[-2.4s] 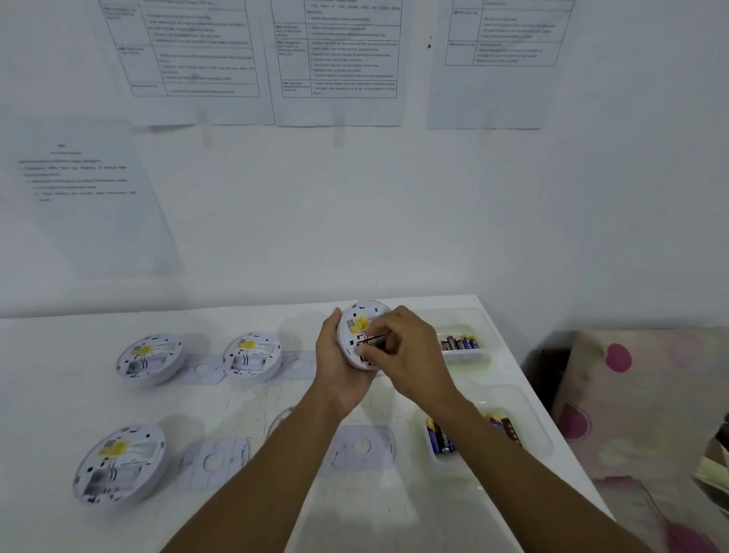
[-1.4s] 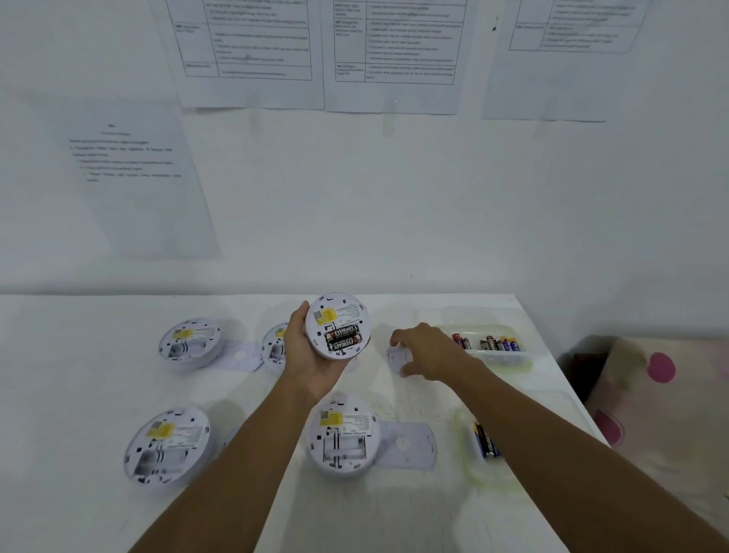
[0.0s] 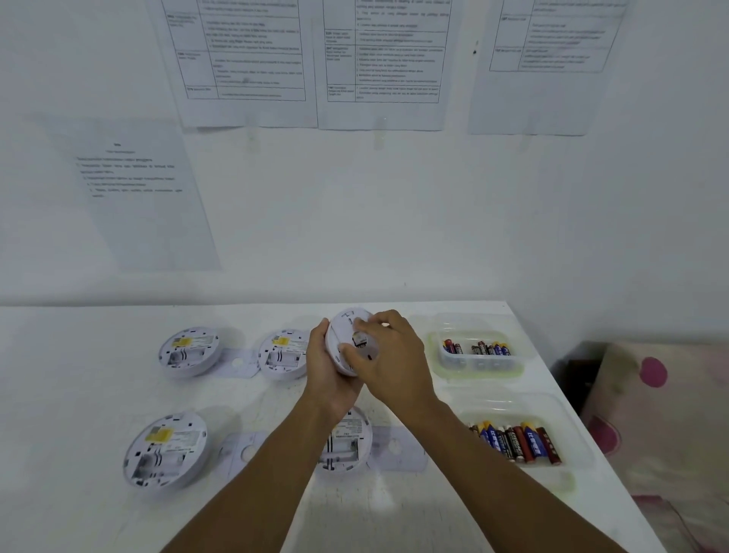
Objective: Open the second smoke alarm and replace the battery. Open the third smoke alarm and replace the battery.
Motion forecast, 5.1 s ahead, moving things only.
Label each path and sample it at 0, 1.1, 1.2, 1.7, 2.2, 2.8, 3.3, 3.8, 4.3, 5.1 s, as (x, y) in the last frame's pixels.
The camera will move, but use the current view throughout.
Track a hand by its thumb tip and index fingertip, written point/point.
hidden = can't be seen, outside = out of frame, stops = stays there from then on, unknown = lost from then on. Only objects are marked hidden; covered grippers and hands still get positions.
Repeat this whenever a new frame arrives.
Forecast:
round white smoke alarm: (353, 341) (356, 338) (355, 338) (380, 336) (384, 356) (385, 361) (393, 366) stops
round white smoke alarm: (285, 353) (285, 353) (285, 353) (285, 353) (285, 353) (285, 353) (286, 355) (280, 334) (334, 326) (385, 327)
left hand: (333, 320)/(366, 320) (334, 317)/(363, 318) (332, 315)/(361, 314) (356, 338)/(364, 327) (360, 362)/(370, 357) (346, 346)/(339, 328) (294, 381)/(276, 324) (282, 331)/(281, 312) (318, 308)/(349, 306) (364, 310)/(391, 311)
right hand: (344, 344)/(356, 321) (344, 331)/(371, 339) (354, 321)/(370, 341) (403, 324)/(395, 325) (405, 362)/(398, 364) (403, 353)/(399, 338) (329, 352)/(323, 342) (311, 337)/(315, 329) (374, 320)/(367, 311) (460, 349)/(457, 342)

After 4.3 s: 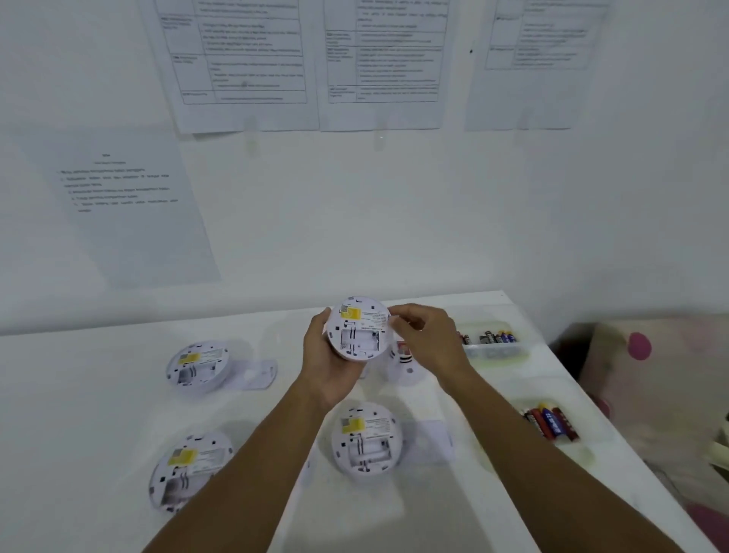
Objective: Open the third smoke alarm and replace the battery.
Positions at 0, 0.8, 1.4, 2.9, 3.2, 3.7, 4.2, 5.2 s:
round white smoke alarm: (359, 328) (412, 323) (414, 312) (402, 308) (406, 310) (408, 315) (401, 321) (254, 331)
white plastic cover plate: (344, 365) (344, 365) (344, 365) (344, 365) (344, 365) (344, 365) (344, 365) (325, 359)
black battery: hidden (468, 336) (416, 326) (396, 328) (400, 330) hidden hidden (271, 347)
black battery: hidden hidden hidden (468, 329) (450, 293) (413, 323) (397, 330) (268, 338)
left hand: (337, 312)/(367, 307) (381, 310)/(405, 309) (382, 306)/(406, 296) (369, 299)/(393, 292) (375, 299)/(398, 290) (375, 304)/(408, 301) (370, 310)/(402, 304) (240, 319)/(270, 308)
right hand: (395, 319)/(386, 311) (471, 340)/(467, 334) (425, 320)/(432, 318) (471, 331)/(466, 325) (451, 294)/(450, 282) (408, 326)/(403, 320) (391, 331)/(397, 332) (331, 363)/(331, 352)

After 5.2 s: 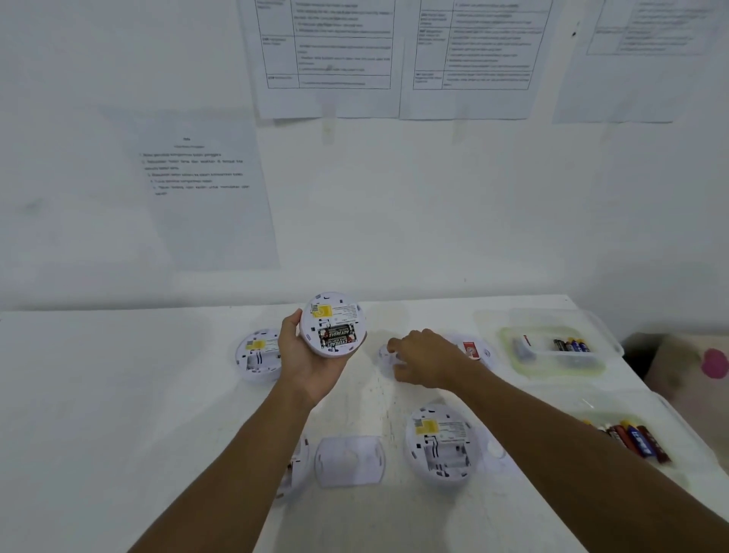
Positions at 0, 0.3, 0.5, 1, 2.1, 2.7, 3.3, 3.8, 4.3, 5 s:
round white smoke alarm: (334, 324) (337, 325) (356, 327) (376, 328) (382, 333) (386, 334) (380, 359) stops
white plastic cover plate: (391, 356) (402, 320) (385, 317) (379, 328) (390, 332) hidden hidden hidden hidden hidden
black battery: (338, 340) (341, 341) (364, 345) hidden hidden hidden hidden hidden hidden hidden
black battery: (336, 331) (340, 332) (359, 335) hidden hidden hidden hidden hidden hidden hidden
left hand: (311, 310)/(336, 300) (314, 310)/(341, 298) (337, 310)/(367, 297) (356, 316)/(390, 311) (363, 319)/(392, 310) (358, 331)/(373, 320) (357, 359)/(368, 342) (359, 365)/(355, 340) (282, 382)/(256, 333) (231, 329)/(272, 323)
right hand: (396, 360)/(393, 349) (417, 306)/(407, 303) (404, 305)/(398, 291) (358, 341)/(374, 313) (373, 331)/(409, 321) (407, 333)/(399, 331) (406, 363)/(405, 354) (398, 362)/(397, 372) (345, 360)/(336, 353) (299, 349)/(298, 339)

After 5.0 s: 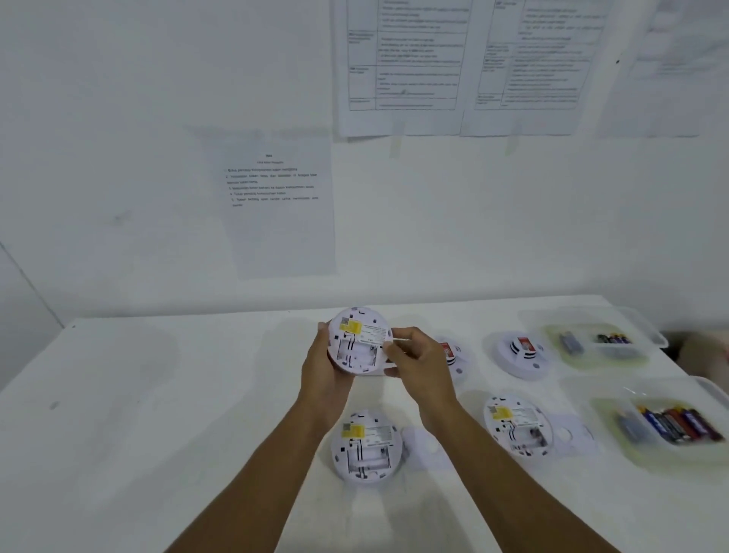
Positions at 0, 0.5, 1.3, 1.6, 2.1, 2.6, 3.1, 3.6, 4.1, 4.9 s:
round white smoke alarm: (360, 340) (481, 331) (548, 323) (546, 323) (559, 320) (565, 319) (553, 314) (539, 315) (547, 315) (559, 323)
blue and red battery: hidden hidden (578, 336) (590, 313) (570, 330) (571, 334) (547, 330) (532, 331) (541, 332) (530, 337)
blue and yellow battery: hidden hidden hidden (588, 335) hidden hidden hidden (566, 335) (579, 301) (565, 331)
left hand: (323, 326)/(356, 321) (447, 312)/(476, 309) (509, 310)/(536, 307) (512, 310)/(532, 307) (523, 304)/(549, 302) (528, 304)/(550, 300) (517, 299)/(541, 295) (503, 301)/(525, 297) (512, 300)/(536, 295) (528, 309)/(553, 308)
right hand: (388, 342)/(386, 334) (515, 330)/(510, 323) (580, 343)/(577, 339) (595, 306)/(596, 304) (577, 325)/(583, 323) (615, 348)/(579, 331) (605, 325)/(584, 307) (573, 341)/(566, 335) (590, 301)/(597, 294) (554, 332)/(561, 332)

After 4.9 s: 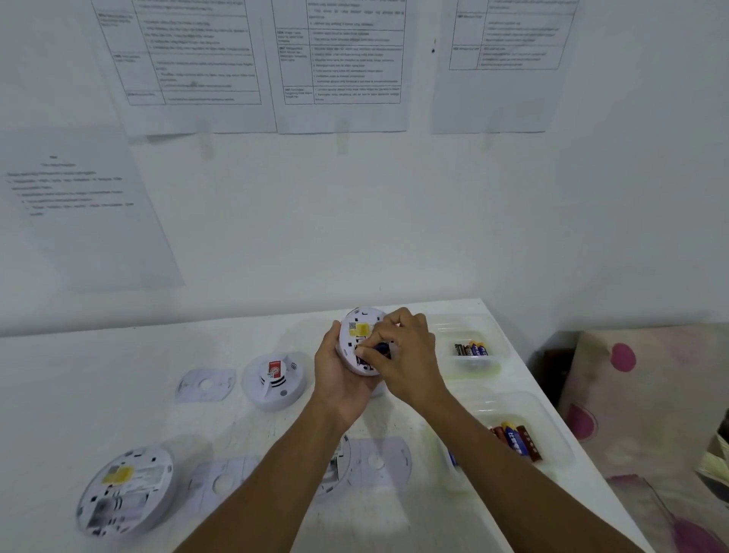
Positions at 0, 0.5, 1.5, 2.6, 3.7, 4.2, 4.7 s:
round white smoke alarm: (366, 340) (322, 340) (128, 360) (140, 351) (136, 360) (173, 370) (177, 382)
white plastic cover plate: (206, 385) (206, 385) (198, 366) (101, 352) hidden hidden hidden
blue and red battery: (341, 355) (323, 361) (109, 380) hidden hidden hidden hidden
blue and yellow battery: (375, 348) (318, 352) (117, 368) hidden hidden hidden hidden
left hand: (343, 324)/(376, 321) (287, 325)/(323, 314) (68, 346)/(119, 335) (80, 340)/(134, 332) (76, 343)/(124, 328) (124, 373)/(127, 370) (122, 403)/(136, 376)
right hand: (353, 351)/(362, 350) (330, 347)/(344, 324) (198, 366)/(207, 353) (78, 370)/(107, 336) (105, 342)/(125, 349) (171, 382)/(176, 363) (187, 393)/(192, 388)

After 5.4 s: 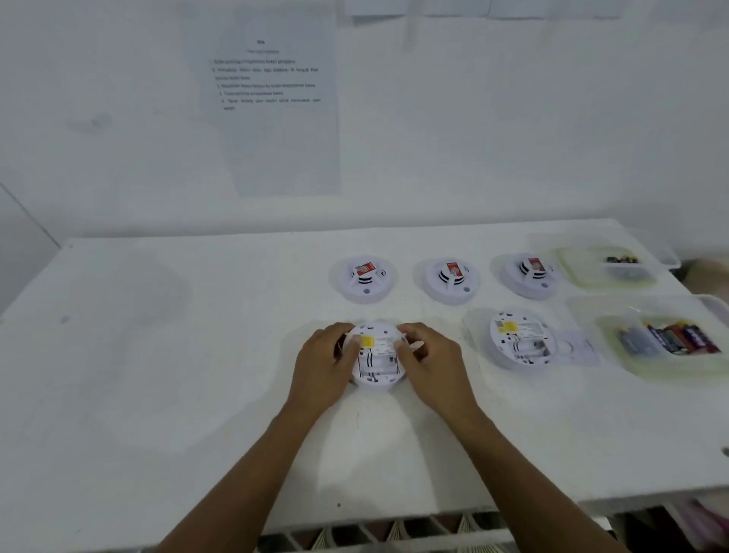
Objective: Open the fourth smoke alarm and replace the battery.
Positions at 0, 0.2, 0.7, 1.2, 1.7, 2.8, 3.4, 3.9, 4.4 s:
round white smoke alarm: (376, 355) (381, 351) (397, 326) (521, 289) (567, 269) (573, 250) (561, 244) (561, 247) (559, 249)
black battery: hidden hidden hidden hidden (629, 261) (618, 251) (585, 257) (570, 261) (566, 264)
left hand: (356, 335)/(358, 327) (358, 328)/(368, 321) (375, 299)/(399, 298) (501, 261)/(532, 266) (550, 245)/(569, 246) (554, 231)/(579, 229) (539, 230)/(565, 221) stops
right hand: (399, 340)/(396, 329) (404, 338)/(400, 320) (425, 314)/(426, 297) (571, 268)/(561, 261) (633, 260)/(636, 260) (620, 249)/(631, 244) (640, 276)/(608, 250) (640, 247)/(636, 244) (610, 254)/(607, 248)

